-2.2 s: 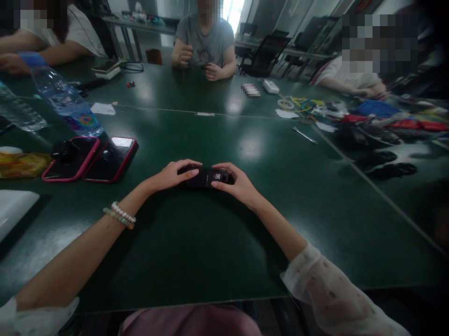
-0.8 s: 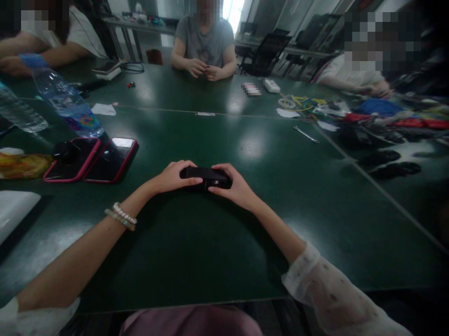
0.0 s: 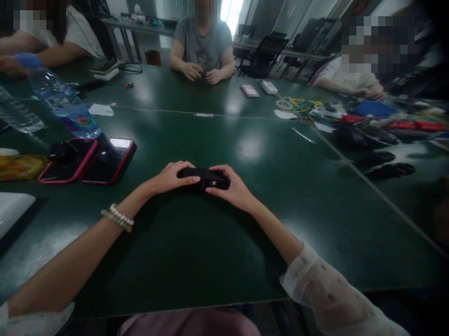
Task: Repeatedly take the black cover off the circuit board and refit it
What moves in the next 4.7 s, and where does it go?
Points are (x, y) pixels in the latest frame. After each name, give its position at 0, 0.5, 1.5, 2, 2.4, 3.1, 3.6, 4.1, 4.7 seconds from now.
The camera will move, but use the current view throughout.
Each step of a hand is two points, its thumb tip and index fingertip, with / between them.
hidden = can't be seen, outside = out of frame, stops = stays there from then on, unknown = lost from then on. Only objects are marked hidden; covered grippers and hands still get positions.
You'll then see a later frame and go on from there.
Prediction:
black plastic cover: (204, 177) (204, 177) (205, 176) (205, 172) (206, 172) (231, 158) (231, 156) (207, 169) (205, 178)
left hand: (198, 179)/(195, 174) (197, 182)/(198, 161) (197, 188)/(198, 161) (197, 185)/(198, 161) (196, 184)/(195, 162) (195, 182)/(197, 164) (195, 184)/(196, 166) (196, 184)/(194, 164) (196, 174)/(199, 167)
right hand: (207, 190)/(210, 170) (208, 186)/(210, 169) (209, 183)/(211, 168) (210, 176)/(213, 173) (207, 185)/(211, 166) (229, 166)/(238, 156) (228, 166)/(238, 154) (210, 182)/(214, 161) (208, 190)/(211, 169)

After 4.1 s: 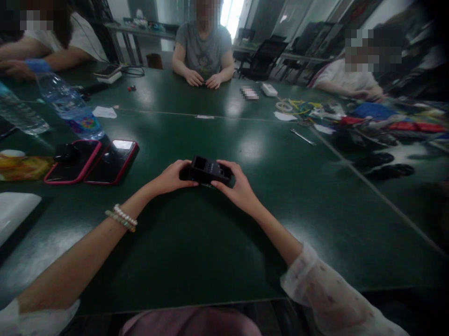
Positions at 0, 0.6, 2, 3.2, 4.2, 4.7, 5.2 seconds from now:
black plastic cover: (210, 171) (208, 180) (208, 180) (229, 156) (213, 170) (206, 178) (207, 180)
left hand: (198, 185)/(196, 165) (198, 175)/(201, 168) (198, 170)/(201, 168) (199, 185)/(200, 171) (198, 186)/(200, 172) (198, 173)/(202, 168) (200, 179)/(202, 168)
right hand: (212, 183)/(216, 163) (210, 191)/(213, 171) (211, 184)/(211, 173) (228, 167)/(235, 158) (216, 182)/(221, 163) (210, 191)/(212, 172) (213, 184)/(216, 167)

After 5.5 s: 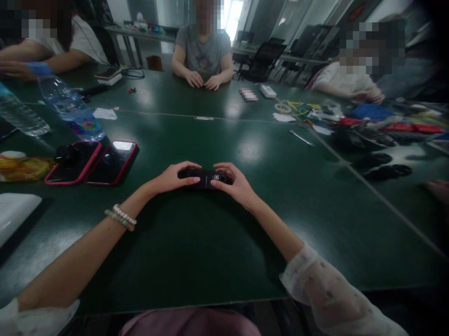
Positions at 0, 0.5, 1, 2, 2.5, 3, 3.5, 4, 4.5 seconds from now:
black plastic cover: (206, 179) (208, 179) (207, 179) (206, 174) (225, 158) (225, 165) (214, 167) (207, 175) (207, 178)
right hand: (212, 183)/(214, 167) (214, 184)/(216, 167) (212, 181)/(213, 170) (212, 184)/(212, 167) (226, 168)/(232, 157) (226, 174)/(231, 158) (218, 179)/(221, 159) (214, 185)/(212, 167) (210, 186)/(212, 169)

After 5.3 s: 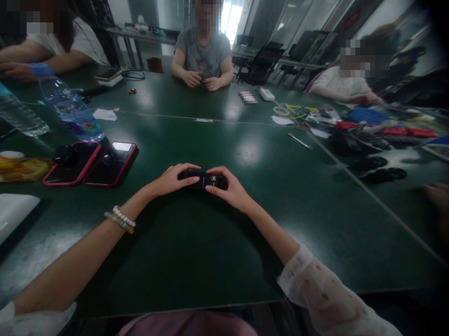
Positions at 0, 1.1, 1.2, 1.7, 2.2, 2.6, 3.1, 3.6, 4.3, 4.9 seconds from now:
black plastic cover: (204, 180) (205, 178) (205, 178) (205, 177) (224, 159) (232, 160) (231, 165) (222, 159) (207, 175) (207, 176)
left hand: (198, 179)/(199, 170) (199, 189)/(200, 168) (198, 192)/(200, 168) (196, 189)/(199, 170) (196, 186)/(197, 171) (196, 186)/(197, 170) (196, 185)/(196, 172) (196, 185)/(196, 173) (197, 188)/(197, 160) (195, 188)/(196, 162)
right hand: (207, 188)/(208, 174) (210, 181)/(211, 173) (211, 180)/(211, 172) (207, 188)/(210, 172) (224, 169)/(231, 159) (230, 169)/(239, 160) (228, 170)/(240, 156) (223, 173)/(231, 154) (211, 187)/(209, 167) (212, 187)/(211, 166)

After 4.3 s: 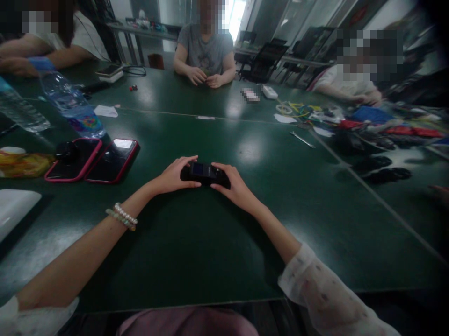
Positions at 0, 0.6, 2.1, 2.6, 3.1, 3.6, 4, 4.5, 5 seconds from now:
black plastic cover: (209, 173) (209, 174) (237, 158) (208, 171) stops
left hand: (200, 186)/(199, 157) (197, 186)/(198, 159) (195, 183)/(199, 163) (197, 186)/(195, 156) (198, 181)/(195, 162) (198, 181)/(197, 162) (198, 182)/(195, 164) stops
right hand: (213, 185)/(212, 165) (214, 185)/(214, 164) (240, 166)/(244, 152) (215, 181)/(213, 164) (215, 184)/(212, 166) (214, 184)/(215, 165) (214, 185)/(218, 166) stops

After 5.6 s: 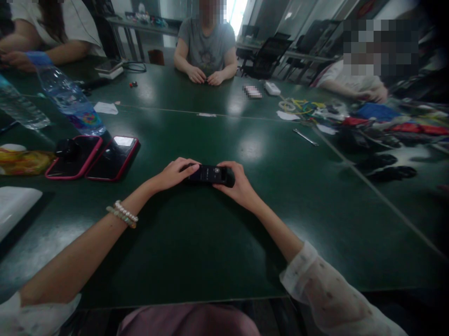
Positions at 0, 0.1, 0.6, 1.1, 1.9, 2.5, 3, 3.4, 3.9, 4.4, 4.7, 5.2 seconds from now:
black plastic cover: (209, 174) (208, 174) (207, 174) (208, 176) (208, 176) (208, 174) (208, 171) (239, 150) (237, 157) (237, 156) (238, 156) (209, 172)
left hand: (197, 167)/(201, 166) (197, 167)/(201, 165) (196, 164)/(199, 165) (197, 167)/(201, 166) (200, 177)/(202, 163) (199, 187)/(201, 162) (198, 185)/(200, 159) (197, 183)/(200, 160) (196, 182)/(201, 160) (196, 182)/(201, 161) (197, 182)/(201, 161) (199, 186)/(199, 158)
right hand: (214, 186)/(217, 168) (212, 188)/(216, 168) (216, 182)/(216, 165) (222, 175)/(218, 165) (221, 175)/(216, 169) (222, 172)/(216, 168) (213, 183)/(216, 165) (239, 160)/(249, 150) (236, 167)/(248, 151) (238, 165)/(247, 153) (238, 165)/(246, 153) (214, 185)/(217, 165)

